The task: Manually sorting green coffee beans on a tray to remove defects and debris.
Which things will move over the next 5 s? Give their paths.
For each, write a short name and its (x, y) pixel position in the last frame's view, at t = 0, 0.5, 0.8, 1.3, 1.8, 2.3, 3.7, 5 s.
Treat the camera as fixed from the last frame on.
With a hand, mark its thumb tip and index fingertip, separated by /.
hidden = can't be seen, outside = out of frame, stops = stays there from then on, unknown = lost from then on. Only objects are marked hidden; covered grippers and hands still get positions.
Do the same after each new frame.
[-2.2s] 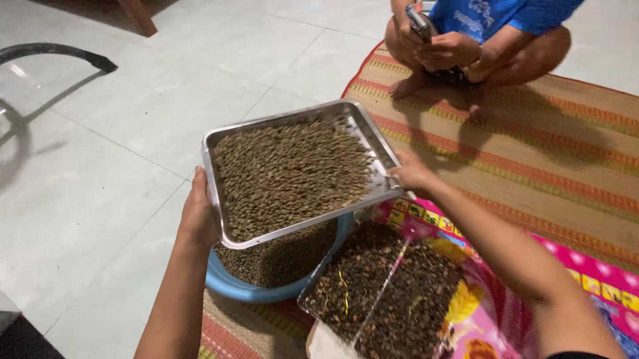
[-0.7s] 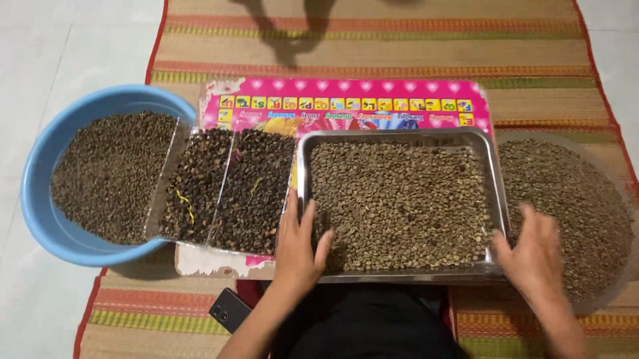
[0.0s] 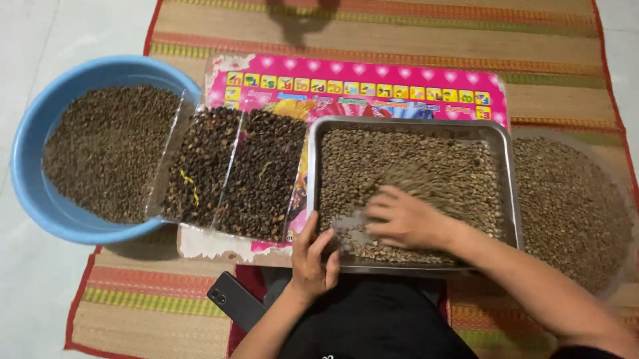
batch of green coffee beans: (411, 194) (415, 194) (418, 198) (410, 203) (408, 206) (415, 209) (437, 199) (424, 201)
left hand: (338, 251)/(330, 229) (332, 252)/(328, 233) (332, 255)/(329, 238) (329, 256)/(324, 240) (321, 257)/(317, 240) (319, 258)/(320, 240) (322, 258)/(327, 234) (385, 224)/(343, 183)
right hand: (381, 238)/(376, 228) (330, 170)/(323, 152) (326, 200)/(322, 183) (393, 198)/(392, 194) (362, 171)/(364, 169) (361, 178)/(351, 150) (347, 226)/(338, 222) (439, 182)/(434, 153)

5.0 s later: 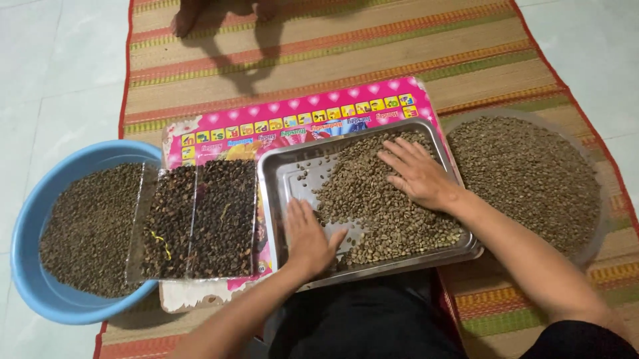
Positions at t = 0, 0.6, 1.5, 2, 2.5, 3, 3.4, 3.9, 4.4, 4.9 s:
batch of green coffee beans: (387, 199) (398, 197) (401, 191) (408, 186) (396, 177) stops
left hand: (349, 228)/(305, 200) (375, 178)/(335, 153) (343, 260)/(325, 227) (399, 197)/(391, 172) (294, 239)/(296, 233) (299, 243)/(298, 244) (312, 226)/(310, 225) (329, 223)/(326, 214) (335, 221)/(333, 217) (321, 246)/(311, 245)
right hand: (386, 178)/(377, 154) (441, 203)/(439, 170) (457, 194)/(461, 163) (456, 197)/(460, 170) (363, 230)/(348, 228) (374, 215)/(362, 208) (356, 233)/(347, 226) (345, 210)/(340, 207) (336, 212)/(334, 213) (271, 202)/(262, 198)

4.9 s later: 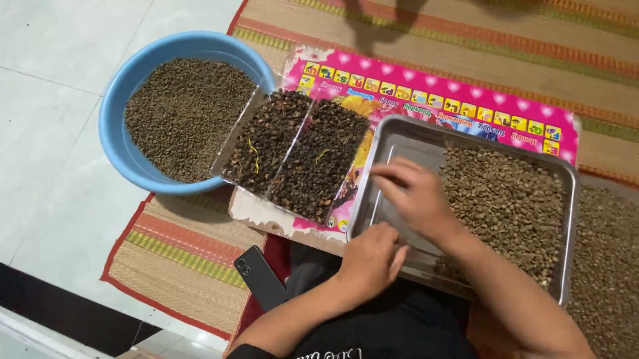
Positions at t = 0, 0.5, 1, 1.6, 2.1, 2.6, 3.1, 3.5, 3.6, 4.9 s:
left hand: (403, 249)/(395, 243) (380, 236)/(388, 230) (368, 223)/(377, 212) (365, 215)/(370, 205) (366, 215)/(373, 206) (366, 219)/(373, 210) (370, 222)/(379, 213) (238, 223)/(237, 216) (191, 259)/(187, 252) (381, 208)/(394, 200)
right hand: (379, 183)/(369, 174) (475, 206)/(465, 187) (438, 221)/(425, 207) (456, 205)/(449, 193) (417, 209)/(419, 207) (422, 208)/(420, 206) (411, 213)/(408, 205) (437, 191)/(426, 187) (426, 188)/(415, 190) (424, 218)/(420, 215)

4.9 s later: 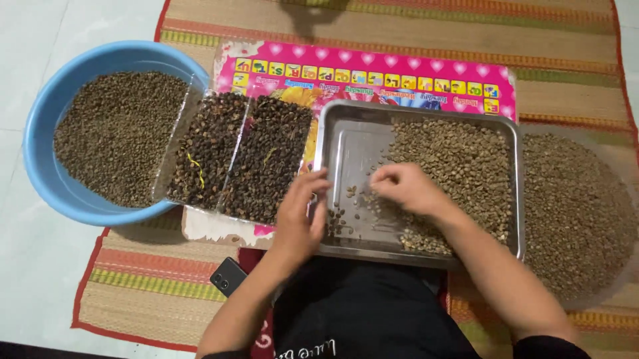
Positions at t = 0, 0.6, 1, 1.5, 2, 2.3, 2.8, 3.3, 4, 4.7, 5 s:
left hand: (322, 195)/(332, 185) (362, 222)/(380, 189) (369, 245)/(373, 218) (354, 216)/(348, 206) (329, 219)/(328, 205) (332, 207)/(333, 195) (331, 207)/(335, 197) (310, 235)/(313, 218) (352, 237)/(367, 215) (323, 208)/(331, 197) (328, 215)/(332, 206)
right hand: (375, 194)/(371, 192) (454, 202)/(443, 196) (394, 232)/(391, 224) (401, 218)/(402, 214) (391, 208)/(393, 218) (393, 215)/(396, 211) (389, 209)/(398, 215) (341, 169)/(346, 178) (439, 203)/(426, 190) (398, 228)/(393, 225) (368, 217)/(374, 217)

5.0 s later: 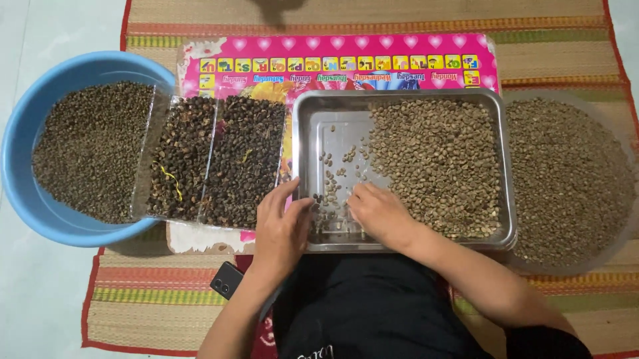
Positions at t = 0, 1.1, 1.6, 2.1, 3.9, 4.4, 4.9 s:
left hand: (309, 212)/(311, 203) (380, 215)/(380, 212) (356, 225)/(360, 219) (351, 222)/(357, 218) unknown
right hand: (352, 208)/(359, 208) (425, 235)/(417, 211) (402, 218)/(392, 201) (380, 219)/(367, 188) (372, 172)/(376, 169) (345, 158)/(339, 158) (351, 149)/(345, 148)

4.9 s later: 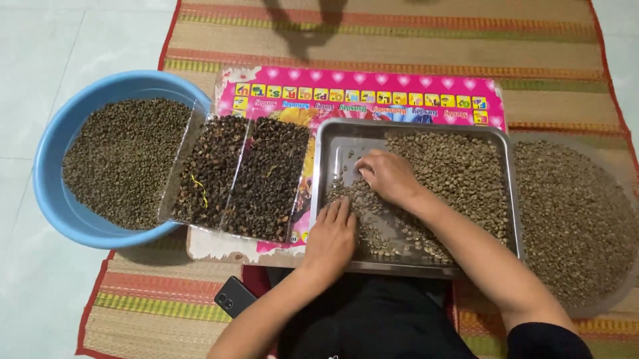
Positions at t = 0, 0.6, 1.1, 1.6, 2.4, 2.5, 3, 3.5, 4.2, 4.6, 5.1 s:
left hand: (351, 227)/(347, 213) (353, 250)/(355, 236) (328, 236)/(321, 217) (335, 232)/(343, 215) (356, 240)/(350, 222) (344, 237)/(347, 215) (325, 235)/(335, 208) (331, 229)/(338, 236) (368, 254)/(360, 234) (331, 239)/(340, 201) (328, 233)/(336, 202)
right hand: (364, 170)/(358, 168) (358, 165)/(359, 160) (315, 157)/(316, 158) (376, 201)/(361, 204) (369, 211)/(368, 211) (368, 207)/(369, 207) (363, 210)/(367, 208) (306, 188)/(295, 164) (405, 219)/(391, 229) (403, 228)/(386, 224) (381, 243)/(374, 242)

